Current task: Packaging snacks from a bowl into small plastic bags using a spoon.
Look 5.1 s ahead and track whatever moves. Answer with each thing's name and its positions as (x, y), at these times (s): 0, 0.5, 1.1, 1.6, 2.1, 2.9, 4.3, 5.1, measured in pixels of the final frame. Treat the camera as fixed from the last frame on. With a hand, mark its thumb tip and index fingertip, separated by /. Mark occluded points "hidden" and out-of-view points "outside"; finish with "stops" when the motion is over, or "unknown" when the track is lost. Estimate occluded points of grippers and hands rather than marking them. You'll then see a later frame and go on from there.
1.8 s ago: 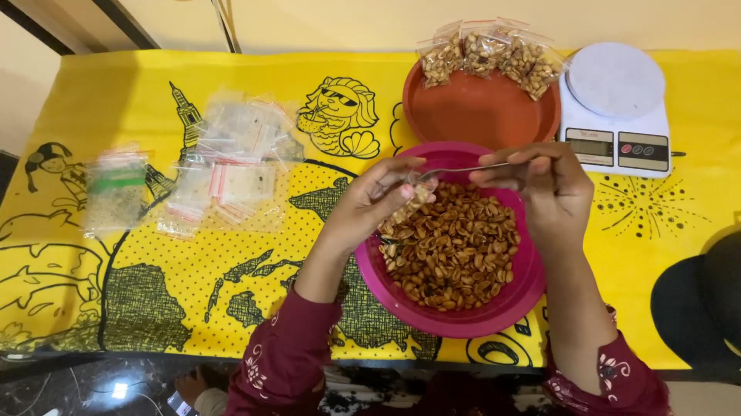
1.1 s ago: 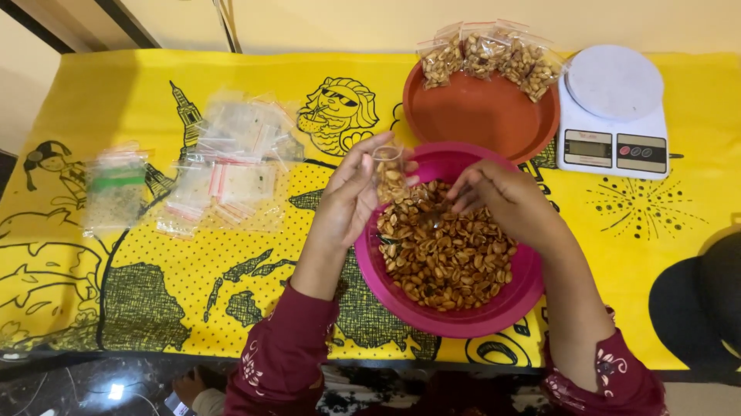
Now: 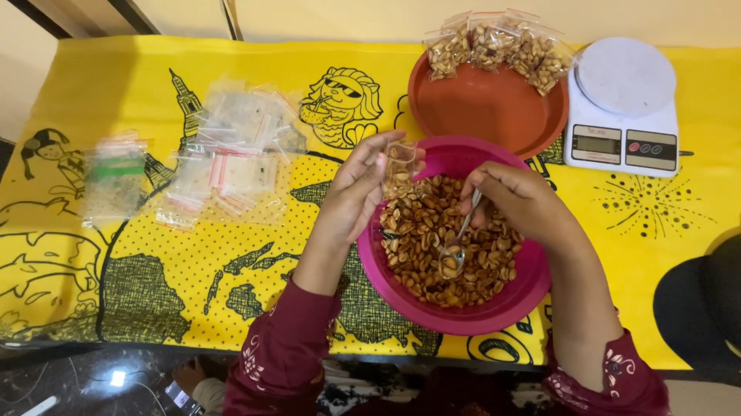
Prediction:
metal spoon: (462, 231) (501, 164) (472, 166) (492, 184) (451, 211) (430, 250) (481, 165) (447, 211)
small clear zip bag of nuts: (399, 170) (415, 194) (410, 199) (385, 170) (391, 186) (397, 181) (413, 196) (393, 178)
left hand: (379, 156)/(397, 129) (418, 189)/(434, 165) (408, 176)/(429, 153) (359, 141)/(396, 130) (400, 175)/(413, 164) (374, 159)/(419, 144) (417, 192)/(428, 151) (393, 163)/(414, 150)
right hand: (476, 175)/(464, 197) (581, 131)/(554, 140) (558, 158)/(519, 162) (540, 136)/(517, 150) (473, 174)/(457, 190) (451, 226)/(428, 232) (556, 172)/(545, 150) (468, 177)/(453, 179)

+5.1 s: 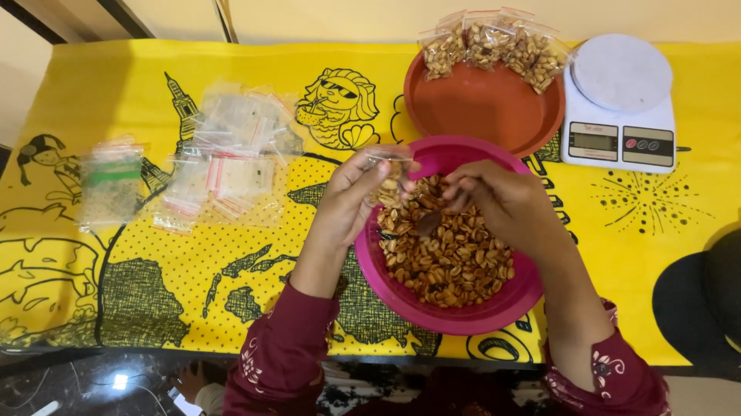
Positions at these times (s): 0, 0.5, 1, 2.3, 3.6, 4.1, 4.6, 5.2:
metal spoon: (442, 211) (431, 236) (434, 250) (468, 166) (491, 186) (493, 190) (528, 171) (528, 171)
small clear zip bag of nuts: (388, 179) (392, 185) (394, 187) (405, 192) (400, 190) (404, 193) (415, 198) (426, 198)
left hand: (388, 164)/(409, 150) (393, 165)/(411, 158) (403, 174)/(418, 154) (393, 166)/(430, 161) (414, 189)/(417, 182) (417, 190)/(423, 183) (425, 199)/(421, 184) (436, 201)/(437, 196)
right hand: (464, 177)/(448, 179) (447, 201)/(432, 208) (447, 210)/(433, 219) (531, 164)/(516, 155) (513, 144)/(508, 143) (518, 158)/(523, 153) (444, 197)/(446, 184) (444, 201)/(451, 196)

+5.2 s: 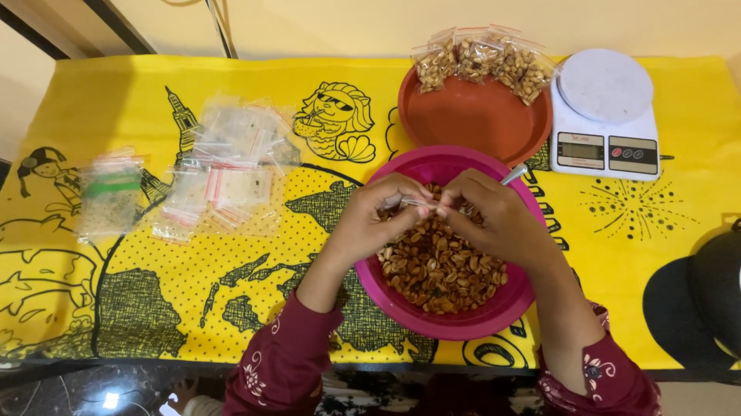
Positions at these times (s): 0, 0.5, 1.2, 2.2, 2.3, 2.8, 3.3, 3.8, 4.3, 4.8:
small clear zip bag of nuts: (419, 207) (419, 210) (421, 211) (428, 209) (427, 210) (429, 212) (429, 213) (422, 212) (435, 210) (525, 94)
left hand: (429, 210)/(430, 205) (424, 213)/(432, 210) (424, 218)/(428, 212) (422, 210)/(426, 204) (424, 213)/(427, 207) (428, 212)/(436, 210) (426, 213)/(430, 210) (411, 196)/(412, 195) (420, 207)/(413, 194) (252, 158)/(228, 149)
right hand: (437, 210)/(443, 205) (433, 218)/(434, 209) (431, 218)/(434, 209) (434, 209)/(438, 202) (433, 213)/(437, 206) (437, 210)/(439, 206) (434, 213)/(436, 210) (440, 204)/(449, 205) (425, 229)/(430, 205) (530, 88)/(545, 81)

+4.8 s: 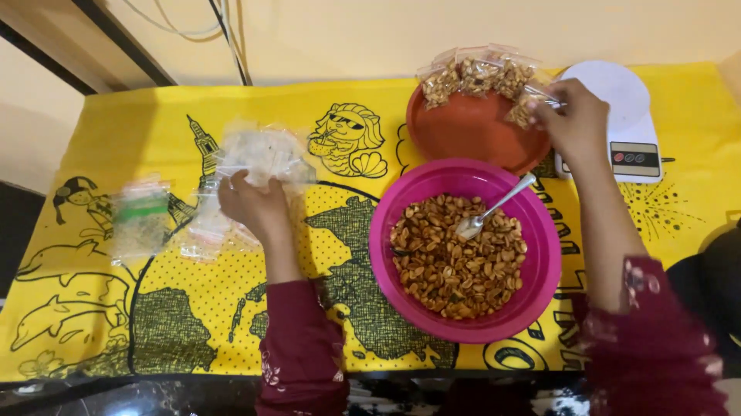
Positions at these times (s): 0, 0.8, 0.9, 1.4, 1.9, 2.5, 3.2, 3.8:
small empty clear zip bag: hidden hidden hidden (304, 170) (286, 169) (276, 159) (293, 163) (299, 164)
left hand: (271, 179)/(249, 172) (305, 179)/(285, 179) (313, 175)/(290, 181) (315, 177)/(297, 179) (280, 161)/(287, 171) (276, 158)/(273, 157) (293, 170)/(290, 160) (298, 175)/(294, 157)
right hand: (531, 102)/(545, 95) (579, 198)/(596, 170) (613, 259)/(629, 240) (623, 317)/(619, 310) (624, 317)/(620, 310) (626, 320)/(622, 312) (630, 320)/(622, 312) (634, 321)/(625, 314)

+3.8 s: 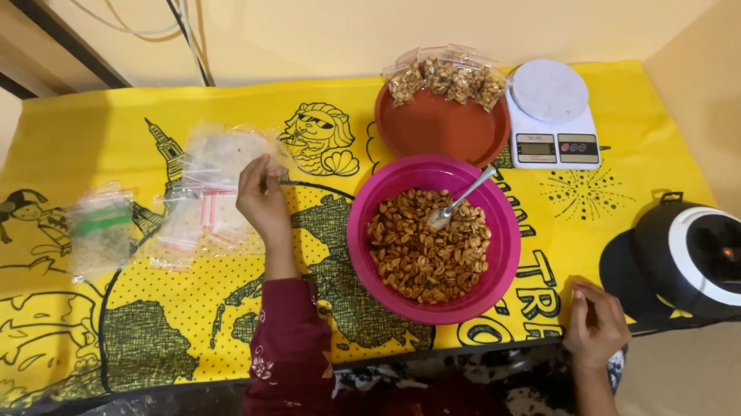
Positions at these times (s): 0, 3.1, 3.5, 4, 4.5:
small empty clear zip bag: (272, 164) (318, 154) (307, 144) (471, 156) (472, 171)
left hand: (271, 175)/(267, 157) (319, 152)/(316, 151) (311, 143)/(303, 135) (465, 165)/(444, 122) (442, 157)/(430, 129)
right hand: (585, 289)/(578, 284) (633, 296)/(621, 296) (528, 255)/(499, 215) (496, 171)/(489, 134) (507, 184)/(505, 172)

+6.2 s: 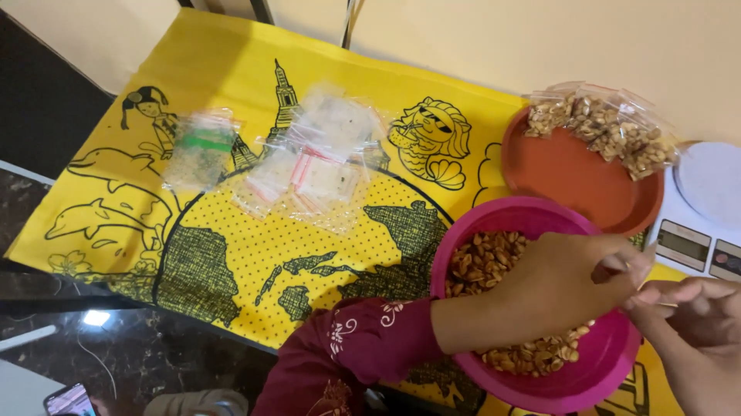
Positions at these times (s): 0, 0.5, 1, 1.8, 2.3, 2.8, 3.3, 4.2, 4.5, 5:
metal spoon: (609, 277) (609, 277) (609, 277) (609, 277) (609, 277) (609, 277) (578, 281) (604, 281) (612, 281) (620, 289)
small empty clear zip bag: (644, 283) (645, 289) (627, 290) (624, 292) (617, 281) (617, 265) (495, 243) (594, 241) (595, 251) (591, 251)
pink bowl of nuts: (536, 305) (536, 305) (536, 305) (536, 305) (536, 305) (536, 305) (536, 305) (584, 320) stops
left hand: (647, 266)/(645, 279) (643, 290)/(634, 267) (636, 297)/(626, 288) (611, 318)/(661, 254) (589, 274)/(628, 231) (631, 290)/(632, 268) (509, 265)/(514, 216) (600, 271)/(616, 219) (600, 277)/(616, 235) (594, 271)/(611, 232)
right hand: (629, 299)/(663, 301) (620, 314)/(654, 279) (629, 305)/(645, 278) (643, 310)/(623, 293) (654, 310)/(640, 283) (639, 288)/(644, 276) (592, 281)/(585, 278) (610, 292)/(603, 283) (618, 296)/(608, 286) (616, 299)/(606, 286)

